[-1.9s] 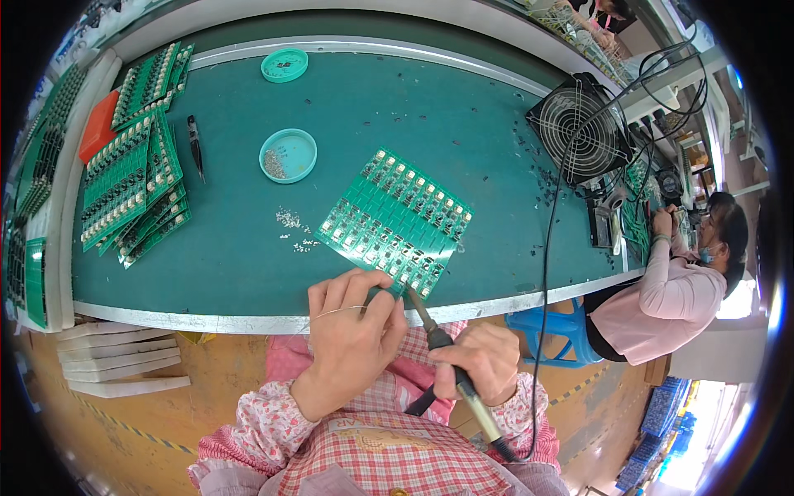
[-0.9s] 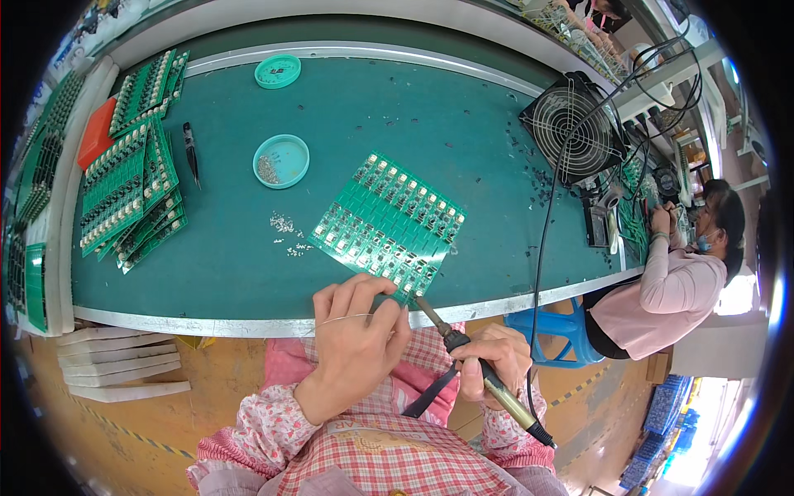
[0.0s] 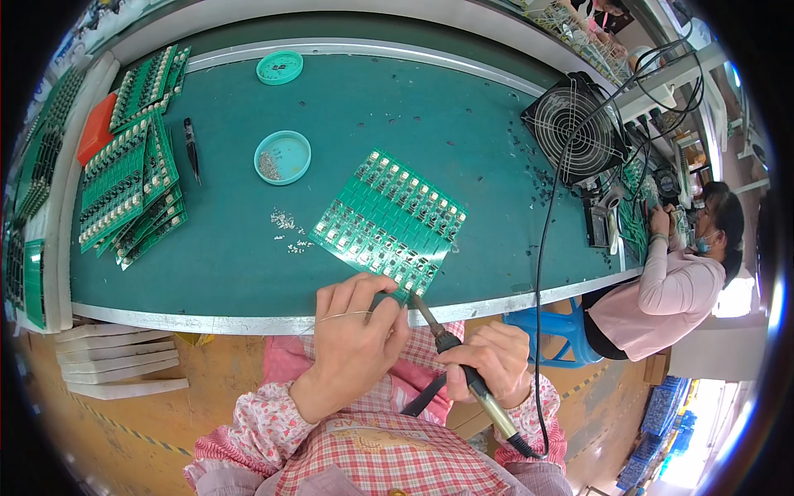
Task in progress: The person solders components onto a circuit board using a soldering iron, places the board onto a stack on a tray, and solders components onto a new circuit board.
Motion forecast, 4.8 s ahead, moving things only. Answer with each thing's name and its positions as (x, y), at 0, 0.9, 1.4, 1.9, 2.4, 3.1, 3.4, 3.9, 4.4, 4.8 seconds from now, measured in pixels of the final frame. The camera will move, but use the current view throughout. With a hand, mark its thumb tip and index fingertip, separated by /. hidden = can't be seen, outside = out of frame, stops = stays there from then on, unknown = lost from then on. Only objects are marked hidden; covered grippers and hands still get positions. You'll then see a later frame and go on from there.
corded soldering iron: (466, 370) (510, 320) (520, 326) (504, 359) (494, 368) (472, 374) (510, 359) (504, 347) (482, 367) (511, 291)
left hand: (397, 315)/(390, 317) (402, 308)/(394, 315) (397, 311)/(391, 313) (407, 318)/(398, 321) (407, 316)/(402, 316) (402, 317)/(401, 315) (404, 317)/(399, 315) (406, 313)/(401, 311) (403, 312)/(399, 310) (384, 317)/(374, 320)
right hand: (450, 357)/(448, 354) (488, 303)/(481, 307) (499, 310)/(491, 313) (490, 350)/(488, 344) (472, 358)/(470, 355) (458, 369)/(457, 364) (492, 355)/(487, 350) (492, 341)/(484, 336) (471, 356)/(470, 351) (489, 287)/(496, 270)

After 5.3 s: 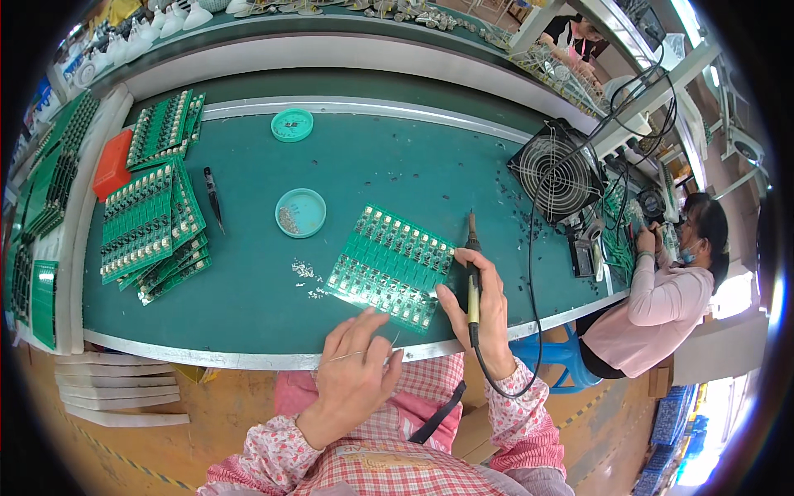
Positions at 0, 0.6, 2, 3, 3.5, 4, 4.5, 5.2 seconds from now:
corded soldering iron: (474, 278) (499, 251) (501, 304) (475, 333) (489, 371) (469, 377) (442, 391) (559, 346)
green circuit board panel: (391, 268) (411, 262) (432, 302) (442, 305) stops
thin solder wire: (355, 353) (354, 350) (383, 369) (325, 350) (344, 342) (352, 342) (353, 341) (346, 339)
left hand: (395, 355)/(385, 354) (395, 358)/(381, 348) (423, 370)/(423, 361) (366, 347)/(361, 354) (387, 343)/(382, 346) (391, 342)/(384, 341) (392, 342)/(386, 339) (400, 346)/(389, 344)
right hand: (440, 292)/(464, 256) (465, 259)/(488, 234) (480, 318)/(490, 298) (449, 369)/(457, 343) (461, 364)/(472, 356) (442, 364)/(454, 359) (424, 374)/(432, 371) (551, 326)/(554, 324)

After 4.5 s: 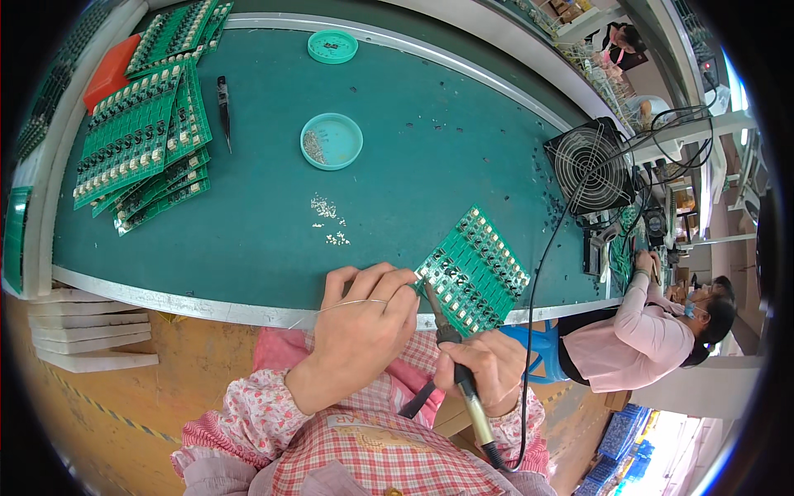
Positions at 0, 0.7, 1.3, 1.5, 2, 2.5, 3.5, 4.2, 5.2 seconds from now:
corded soldering iron: (460, 370) (570, 339) (601, 301) (543, 343) (503, 369) (490, 369) (499, 356) (490, 362) (453, 373)
thin solder wire: (365, 300) (360, 296) (340, 290) (350, 305) (354, 308) (358, 308) (357, 307) (341, 299) (342, 300)
left hand: (408, 306)/(405, 303) (417, 312)/(409, 309) (396, 309)/(386, 305) (391, 314)/(388, 317) (398, 314)/(396, 317) (403, 312)/(402, 312) (402, 311)/(401, 313) (386, 303)/(384, 302) (387, 306)/(387, 301)
right hand: (441, 347)/(454, 346) (567, 317)/(569, 316) (588, 288)/(597, 282) (527, 331)/(545, 324) (468, 356)/(491, 348) (457, 352)/(479, 347) (478, 339)/(489, 332) (461, 347)/(474, 340) (436, 359)/(437, 354)

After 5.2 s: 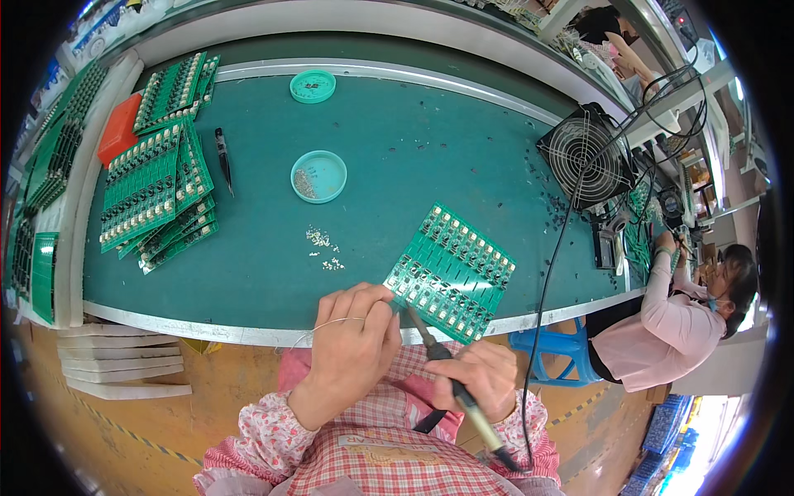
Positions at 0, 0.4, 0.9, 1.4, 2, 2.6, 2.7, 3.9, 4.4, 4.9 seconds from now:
corded soldering iron: (455, 382) (493, 373) (488, 372) (452, 386) (463, 384) (488, 376) (484, 373) (519, 354) (520, 320) (514, 324)
thin solder wire: (345, 319) (353, 316) (358, 317) (358, 318) (356, 320) (363, 316) (362, 315) (359, 319) (358, 310) (363, 309)
left hand: (390, 321)/(387, 317) (396, 318)/(394, 318) (401, 319)/(399, 314) (400, 320)/(397, 316) (398, 322)/(396, 319) (401, 318)/(401, 315) (401, 317)/(401, 314) (399, 320)/(397, 318) (398, 316)/(396, 315) (402, 313)/(401, 307)
right hand: (438, 369)/(436, 363) (480, 363)/(477, 353) (464, 360)/(468, 352) (441, 375)/(436, 366) (447, 375)/(446, 367) (462, 365)/(468, 356) (458, 363)/(464, 354) (513, 345)/(501, 341) (497, 305)/(493, 307) (483, 308)/(483, 312)

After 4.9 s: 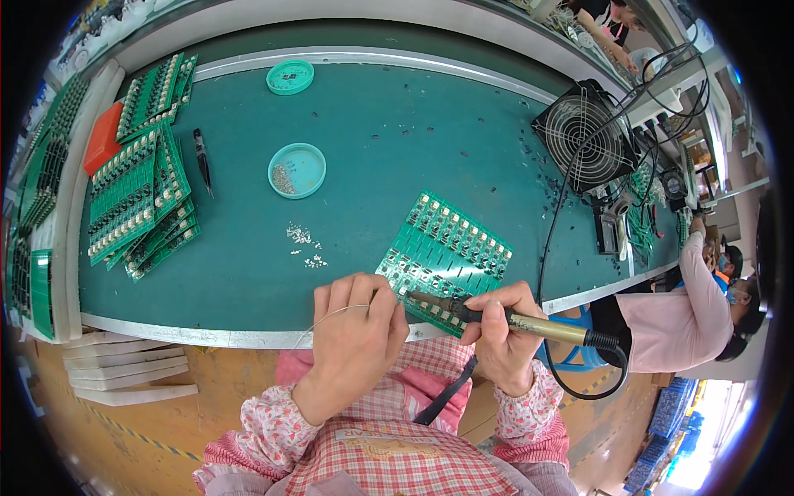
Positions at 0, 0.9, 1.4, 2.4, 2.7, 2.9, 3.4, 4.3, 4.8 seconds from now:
corded soldering iron: (509, 320) (643, 295) (591, 309) (507, 330) (511, 366) (494, 374) (481, 376) (497, 332) (473, 374)
green circuit board panel: (443, 263) (443, 263) (443, 263) (443, 263) (443, 263) (443, 263) (443, 263) (434, 260) (423, 261)
thin solder wire: (351, 306) (333, 312) (354, 334) (333, 355) (352, 341) (355, 341) (362, 339) (352, 336) (342, 329)
left hand: (392, 309)/(390, 304) (380, 316)/(377, 307) (396, 333)/(400, 330) (392, 353)/(386, 356) (402, 329)/(394, 335) (403, 329)/(396, 334) (404, 326)/(396, 333) (393, 324)/(388, 329) (382, 317)/(378, 322)
right hand: (476, 303)/(476, 307) (642, 274)/(634, 264) (580, 295)/(581, 283) (472, 351)/(476, 341) (481, 360)/(496, 353) (465, 366)/(482, 358) (454, 364)/(464, 359) (476, 324)/(489, 312) (445, 363)/(456, 358)

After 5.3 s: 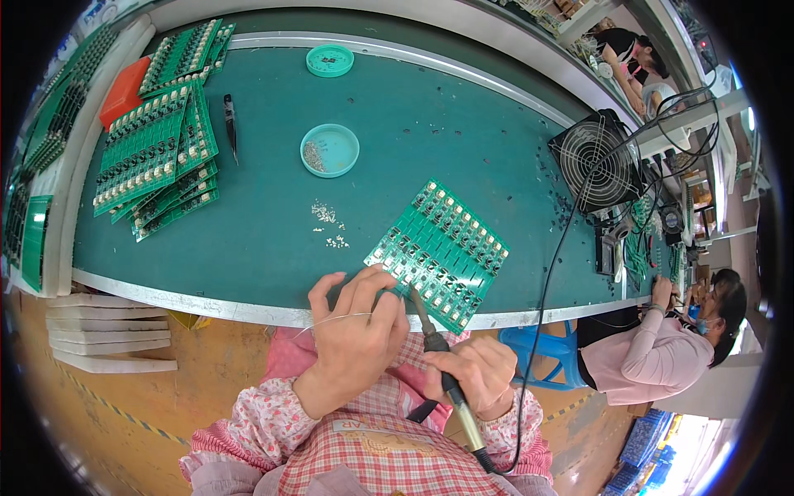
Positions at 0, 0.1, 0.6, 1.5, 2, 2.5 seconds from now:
corded soldering iron: (447, 376) (442, 377) (493, 374) (452, 380) (498, 370) (521, 319)
right hand: (432, 358)/(433, 351) (427, 364)/(427, 354) (470, 363)/(477, 356) (438, 371)/(437, 362) (469, 354)/(474, 351) (504, 297)/(498, 306)

